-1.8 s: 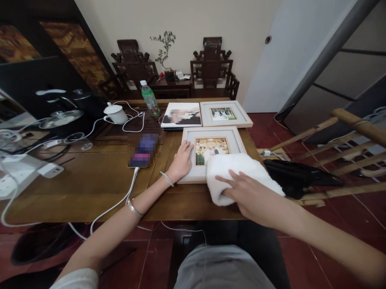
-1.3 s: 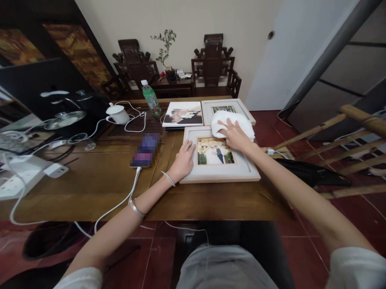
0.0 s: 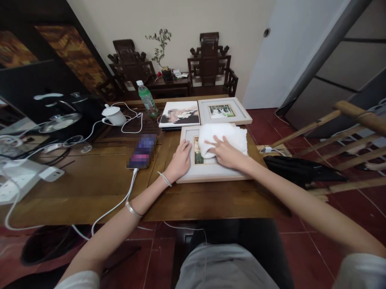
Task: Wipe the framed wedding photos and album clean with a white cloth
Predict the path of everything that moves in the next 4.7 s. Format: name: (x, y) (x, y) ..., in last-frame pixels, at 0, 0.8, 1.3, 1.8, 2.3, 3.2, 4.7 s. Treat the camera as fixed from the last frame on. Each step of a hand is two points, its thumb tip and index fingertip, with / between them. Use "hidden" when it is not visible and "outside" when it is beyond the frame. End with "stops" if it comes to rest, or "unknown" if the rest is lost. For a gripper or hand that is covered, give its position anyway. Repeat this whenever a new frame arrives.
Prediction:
white fluffy cloth: (223, 141) (207, 136) (213, 159) (227, 163) (254, 164) (215, 128) (228, 142)
left hand: (188, 154)/(194, 144) (190, 145)/(190, 136) (189, 145)/(189, 137) (192, 150)/(194, 144) stops
right hand: (220, 154)/(206, 153) (201, 147)/(190, 147) (210, 173)/(199, 180) (226, 177)/(214, 184) (251, 179)/(236, 179) (212, 138)/(205, 140) (226, 155)/(213, 154)

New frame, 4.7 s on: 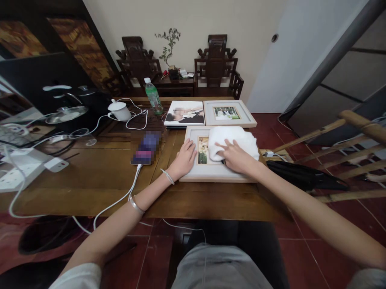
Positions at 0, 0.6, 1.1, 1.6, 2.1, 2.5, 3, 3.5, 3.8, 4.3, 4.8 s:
white fluffy cloth: (232, 144) (229, 154) (225, 132) (225, 175) (214, 130) (213, 154) (242, 168) (228, 169) (261, 163) (246, 136) (244, 168)
left hand: (197, 151)/(198, 146) (196, 151)/(197, 146) (196, 151)/(198, 146) (196, 151)/(197, 146) (198, 147)/(196, 136) (194, 145)/(194, 134) (197, 149)/(198, 144) stops
right hand: (230, 157)/(216, 155) (233, 168)/(214, 167) (224, 145)/(212, 144) (231, 192)/(212, 193) (210, 144)/(199, 140) (211, 168)/(197, 170) (246, 181)/(232, 189) (227, 182)/(217, 188) (257, 173)/(245, 176) (241, 147)/(230, 146) (244, 182)/(227, 185)

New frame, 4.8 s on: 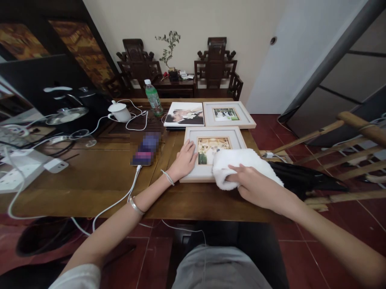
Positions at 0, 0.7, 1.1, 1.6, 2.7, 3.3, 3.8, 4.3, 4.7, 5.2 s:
white fluffy cloth: (243, 169) (226, 130) (223, 171) (211, 139) (234, 175) (230, 122) (235, 159) (230, 152) (234, 130) (237, 170)
right hand: (243, 182)/(226, 186) (226, 142)/(213, 140) (227, 187)/(211, 189) (205, 151)/(195, 149) (239, 194)/(219, 194) (230, 133)/(218, 130) (236, 172)/(221, 174) (232, 166)/(216, 165) (232, 140)/(221, 136) (241, 187)/(220, 185)

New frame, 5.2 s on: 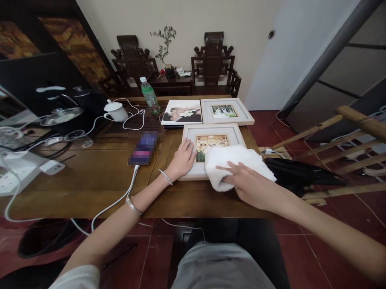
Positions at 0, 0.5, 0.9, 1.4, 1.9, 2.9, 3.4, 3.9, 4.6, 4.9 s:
white fluffy cloth: (236, 167) (230, 129) (229, 142) (216, 166) (209, 130) (226, 154) (226, 130) (229, 172) (223, 126) (223, 150)
left hand: (196, 152)/(195, 145) (196, 152)/(195, 144) (196, 152)/(196, 144) (193, 145)/(195, 140) (196, 148)/(192, 137) (196, 151)/(195, 144) stops
right hand: (240, 184)/(218, 182) (229, 140)/(216, 136) (230, 156)/(214, 155) (219, 182)/(199, 182) (205, 142)/(194, 140) (228, 169)/(211, 168) (225, 143)/(212, 141) (232, 187)/(210, 190) (220, 139)/(209, 136) (225, 163)/(208, 164)

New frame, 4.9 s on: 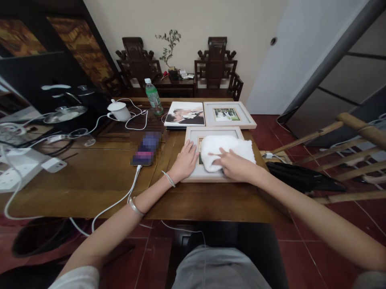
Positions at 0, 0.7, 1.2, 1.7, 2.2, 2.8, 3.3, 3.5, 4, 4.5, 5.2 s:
white fluffy cloth: (226, 153) (211, 138) (235, 131) (247, 171) (235, 135) (236, 172) (227, 137) (225, 130) (222, 174) (214, 156) (219, 166)
left hand: (199, 153)/(198, 147) (196, 146)/(194, 138) (197, 152)/(196, 142) (198, 152)/(196, 142) (198, 154)/(197, 146) (199, 153)/(196, 146) (198, 153)/(197, 146) (198, 153)/(197, 146) (197, 149)/(198, 143) (192, 144)/(194, 138) (196, 149)/(198, 142)
right hand: (228, 166)/(211, 166) (207, 149)/(194, 149) (231, 138)/(222, 140) (250, 182)/(235, 189) (235, 144)/(223, 141) (243, 186)/(221, 190) (227, 149)/(211, 146) (224, 143)/(210, 138) (229, 188)/(209, 193) (215, 169)/(201, 175) (218, 179)/(207, 185)

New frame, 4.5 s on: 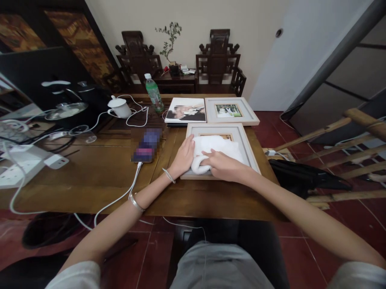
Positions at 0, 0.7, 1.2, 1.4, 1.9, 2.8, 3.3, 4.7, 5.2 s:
white fluffy cloth: (215, 153) (220, 164) (253, 158) (246, 138) (214, 128) (233, 165) (226, 135) (255, 174) (255, 179)
white-framed wedding photo with golden background: (217, 148) (217, 148) (217, 148) (217, 148) (217, 148) (217, 148) (217, 148) (187, 125) (230, 92)
left hand: (193, 142)/(195, 136) (197, 146)/(199, 139) (200, 151)/(202, 144) (200, 151)/(202, 143) (199, 151)/(201, 144) (200, 151)/(202, 143) (199, 150)/(201, 142) (147, 131)/(156, 132) (199, 92)/(203, 96)
right hand: (216, 166)/(202, 172) (219, 177)/(208, 183) (254, 170)/(241, 172) (243, 148)/(231, 148) (209, 135)/(201, 137) (239, 177)/(218, 178) (221, 144)/(206, 139) (263, 196)/(254, 202) (261, 98)/(260, 102)

